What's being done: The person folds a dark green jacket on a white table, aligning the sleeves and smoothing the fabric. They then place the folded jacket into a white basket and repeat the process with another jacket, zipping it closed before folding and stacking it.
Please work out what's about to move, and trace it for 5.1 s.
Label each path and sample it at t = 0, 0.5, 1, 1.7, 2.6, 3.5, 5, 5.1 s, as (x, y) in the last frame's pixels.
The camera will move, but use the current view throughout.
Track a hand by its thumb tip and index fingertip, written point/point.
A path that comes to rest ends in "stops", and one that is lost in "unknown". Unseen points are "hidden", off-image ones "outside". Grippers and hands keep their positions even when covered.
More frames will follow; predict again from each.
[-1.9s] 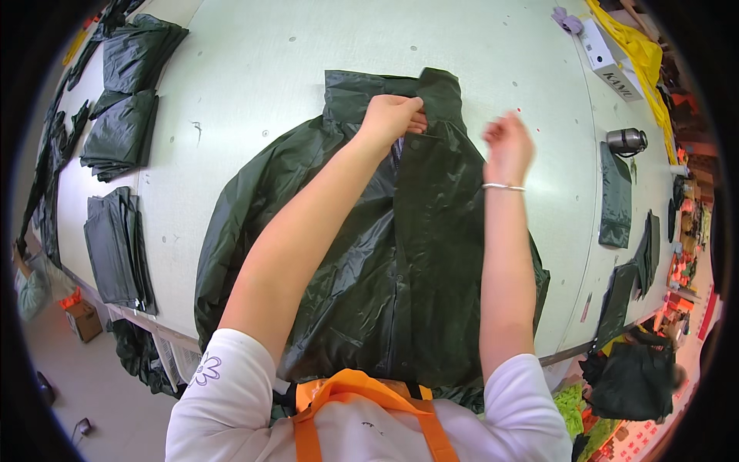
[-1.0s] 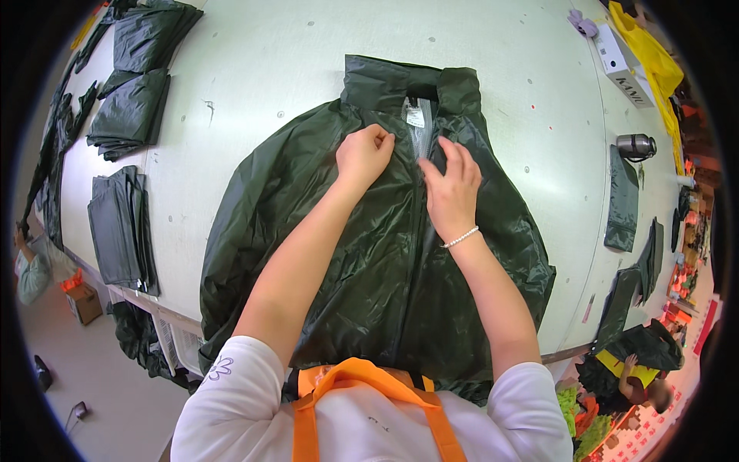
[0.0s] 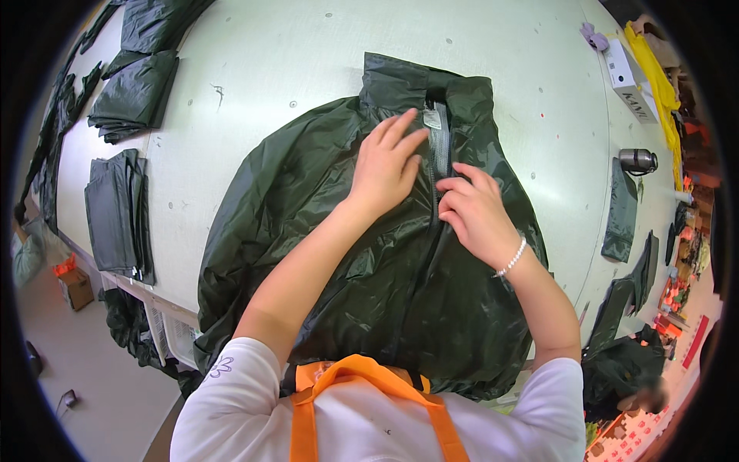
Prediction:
dark green jacket: (390, 240) (395, 234) (397, 232) (396, 241) (395, 252) (391, 256) (407, 247) (409, 244)
left hand: (417, 155)/(420, 139) (418, 123)/(406, 123) (422, 129)/(404, 129) (428, 128)/(420, 132) (415, 243)/(404, 256) (320, 263)/(296, 221) (385, 275)/(386, 266) (367, 325)/(369, 323)
right hand: (447, 215)/(449, 214) (450, 110)/(452, 106) (433, 136)/(437, 133) (432, 141)/(433, 137) (408, 259)/(412, 255) (476, 276)/(499, 258) (427, 223)/(433, 230) (425, 221)/(432, 227)

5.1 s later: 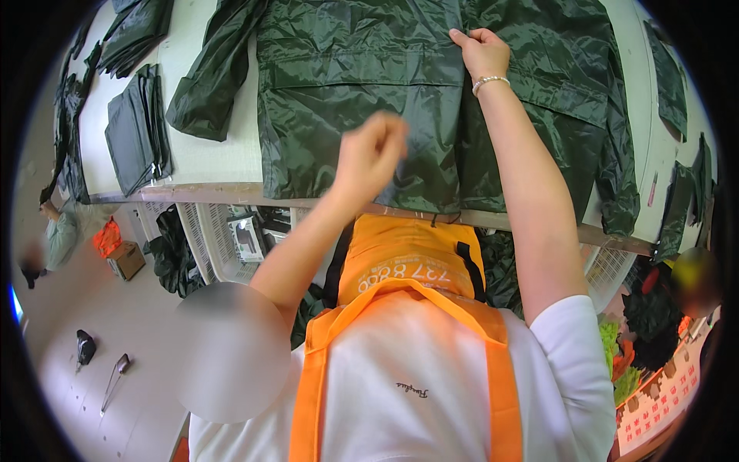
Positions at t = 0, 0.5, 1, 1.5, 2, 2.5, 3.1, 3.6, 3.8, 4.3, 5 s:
dark green jacket: (439, 60) (450, 51) (460, 64) (455, 60) (457, 63) (459, 70) (380, 116) (434, 290) (494, 370) (531, 405) (369, 78)
left hand: (399, 133)/(403, 133) (433, 188)/(435, 192) (443, 180)/(447, 192) (431, 189)/(430, 190) (430, 187)/(429, 189) (376, 227)/(372, 219) (437, 144)/(434, 102) outside outside (353, 367)/(361, 364) (252, 127)/(208, 114)
right hand: (450, 31)/(460, 40) (457, 193)/(466, 190) (457, 181)/(449, 163) (472, 220)/(477, 201) (476, 220)/(479, 218) (601, 52)/(613, 46) (454, 233)/(437, 208) (502, 214)/(497, 207) (534, 280)/(533, 272) unknown

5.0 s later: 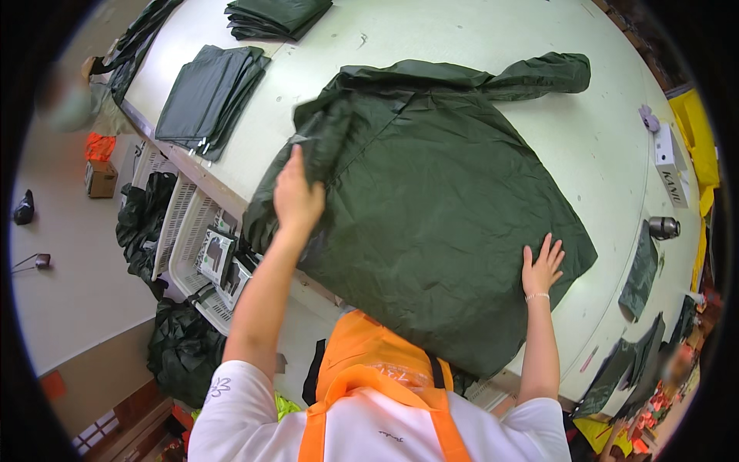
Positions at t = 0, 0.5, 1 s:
dark green jacket: (421, 208) (437, 178) (445, 151)
left hand: (317, 184)/(295, 147) (438, 52)/(409, 35) (420, 4)/outside
right hand: (526, 249)/(550, 234) (538, 225)/(558, 207) (542, 230)/(562, 213)

